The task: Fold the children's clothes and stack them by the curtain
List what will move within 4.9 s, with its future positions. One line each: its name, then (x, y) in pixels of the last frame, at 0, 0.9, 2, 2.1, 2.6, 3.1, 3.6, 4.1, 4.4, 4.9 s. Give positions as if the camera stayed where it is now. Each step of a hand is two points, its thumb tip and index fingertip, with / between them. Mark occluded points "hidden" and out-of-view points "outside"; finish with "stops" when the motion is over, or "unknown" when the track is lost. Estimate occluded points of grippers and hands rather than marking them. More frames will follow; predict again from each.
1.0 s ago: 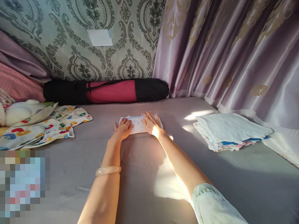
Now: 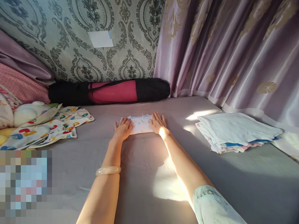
white baby garment with faint print: (141, 124) (142, 124) (141, 116) (141, 117) (144, 134) stops
left hand: (132, 123)/(131, 120) (125, 120)/(130, 120) unknown
right hand: (150, 119)/(152, 114) (154, 119)/(151, 116) (159, 113)/(157, 110) (162, 115)/(158, 112) (168, 135)/(160, 135) (156, 133)/(150, 132) (140, 132)/(138, 125) (143, 131)/(145, 123) (147, 131)/(150, 124) (154, 131)/(154, 124)

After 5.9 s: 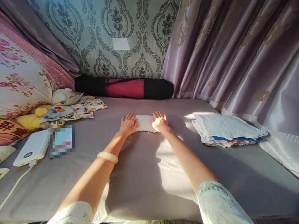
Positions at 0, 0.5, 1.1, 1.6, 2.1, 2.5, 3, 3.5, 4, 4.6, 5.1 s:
left hand: (137, 121)/(138, 117) (142, 121)/(140, 117) (144, 122)/(145, 117) (141, 120)/(143, 116) (138, 121)/(138, 117) (128, 121)/(129, 116) (127, 121)/(127, 117) (125, 120)/(126, 117) (123, 117)/(125, 117) (129, 123)/(131, 117) (132, 123)/(134, 118)
right hand: (153, 119)/(154, 114) (151, 120)/(152, 117) (146, 122)/(146, 117) (145, 120)/(144, 115) (142, 122)/(141, 117) (138, 120)/(139, 115) (136, 120)/(137, 115) (130, 121)/(132, 116) (126, 122)/(128, 117) (133, 122)/(133, 117) (138, 118)/(138, 114)

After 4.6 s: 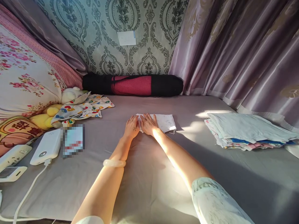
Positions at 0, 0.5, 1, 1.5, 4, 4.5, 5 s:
white baby garment with faint print: (155, 123) (155, 123) (155, 123) (155, 123) (155, 124) (201, 118) (245, 120)
left hand: (137, 122)/(138, 116) (140, 123)/(142, 117) (143, 123)/(143, 119) (143, 123)/(143, 119) unknown
right hand: (142, 121)/(141, 115) (147, 117)/(146, 112) (150, 119)/(149, 115) (155, 119)/(155, 115) (168, 119)/(169, 121) (218, 115)/(221, 117) (282, 119)/(281, 118)

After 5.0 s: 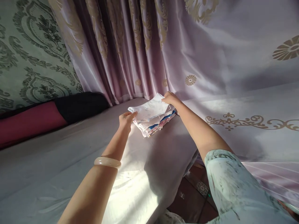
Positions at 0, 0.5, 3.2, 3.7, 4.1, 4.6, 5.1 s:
white baby garment with faint print: (149, 110) (153, 111) hidden (159, 110) stops
child's shirt with colorful letters: outside outside outside outside outside outside (23, 168)
right hand: (163, 101)/(163, 99) (167, 101)/(167, 99) (79, 156)/(81, 159) (78, 157)/(79, 162) (79, 157)/(80, 161) (80, 157)/(79, 161) (70, 155)/(71, 144)

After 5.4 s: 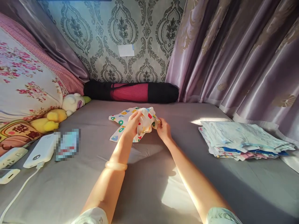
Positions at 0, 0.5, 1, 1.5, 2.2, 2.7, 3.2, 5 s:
child's shirt with colorful letters: (138, 123) (154, 128) (152, 133) (150, 132) (153, 129) (153, 126) (152, 103) (147, 103)
left hand: (144, 111)/(144, 114) (148, 117)/(148, 116) (153, 124)/(154, 123) (144, 116)/(144, 121) (142, 127)/(138, 127) (137, 119)/(137, 120) (125, 81)/(127, 83) unknown
right hand: (159, 124)/(156, 119) (183, 115)/(178, 116) (166, 123)/(163, 123) (160, 120)/(162, 124) (167, 117)/(169, 121) (168, 114)/(170, 116) (175, 80)/(175, 82) (182, 49)/(178, 57)

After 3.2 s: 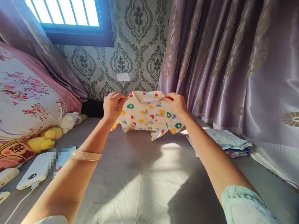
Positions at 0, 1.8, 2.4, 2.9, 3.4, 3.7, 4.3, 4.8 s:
child's shirt with colorful letters: (146, 116) (142, 117) (143, 112) (145, 115) (144, 114) (146, 113) (144, 118) (144, 144)
right hand: (162, 100)/(162, 101) (163, 82)/(162, 86) (164, 85)/(163, 88) (160, 87)/(160, 89) (165, 86)/(163, 89) (168, 84)/(164, 85) (170, 88)/(166, 87) (167, 83)/(165, 86)

